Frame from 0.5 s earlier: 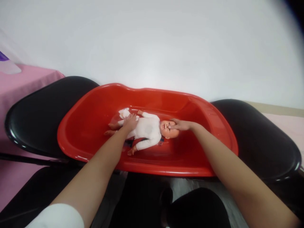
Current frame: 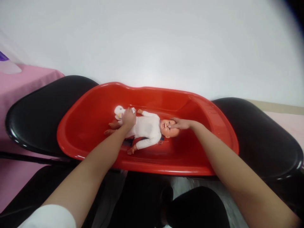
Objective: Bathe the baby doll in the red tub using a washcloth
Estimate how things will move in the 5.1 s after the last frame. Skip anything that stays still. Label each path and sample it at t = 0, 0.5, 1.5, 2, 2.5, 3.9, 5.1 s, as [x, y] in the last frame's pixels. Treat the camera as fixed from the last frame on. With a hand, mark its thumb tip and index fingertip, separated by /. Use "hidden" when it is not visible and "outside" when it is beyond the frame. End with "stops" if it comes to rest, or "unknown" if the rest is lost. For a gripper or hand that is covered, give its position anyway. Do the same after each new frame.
white washcloth: [120, 113] [151, 118] [145, 116] [130, 114] [127, 117] [152, 117] [142, 116]
baby doll: [145, 127] [147, 130] [147, 130] [145, 128] [145, 128] [152, 133] [150, 131]
left hand: [134, 110]/[132, 109] [159, 122]/[156, 125] [148, 122]/[150, 117] [132, 119]/[132, 117] [136, 117]/[132, 117] [157, 122]/[160, 121] [154, 120]/[156, 117]
right hand: [168, 127]/[168, 120] [168, 127]/[169, 120] [168, 127]/[169, 121] [168, 128]/[168, 121] [168, 128]/[168, 121] [169, 133]/[165, 127] [169, 133]/[165, 127]

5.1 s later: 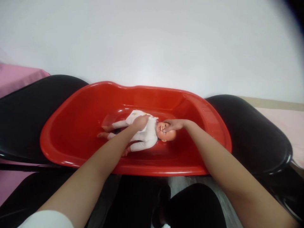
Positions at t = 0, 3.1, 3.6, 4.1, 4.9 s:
white washcloth: [137, 116] [137, 116] [112, 120] [123, 120] [141, 121]
left hand: [149, 120]/[151, 117] [146, 119]/[146, 120] [124, 115]/[124, 117] unknown

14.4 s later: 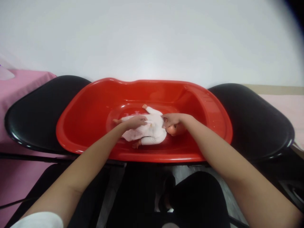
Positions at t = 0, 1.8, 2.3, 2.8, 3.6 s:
white washcloth: [137, 132] hidden [142, 127] [153, 122] [130, 114]

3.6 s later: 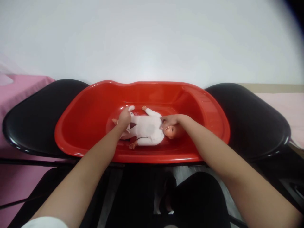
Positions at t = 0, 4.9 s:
white washcloth: [128, 115] [139, 110]
left hand: [131, 110]/[131, 107] [138, 110]/[140, 109]

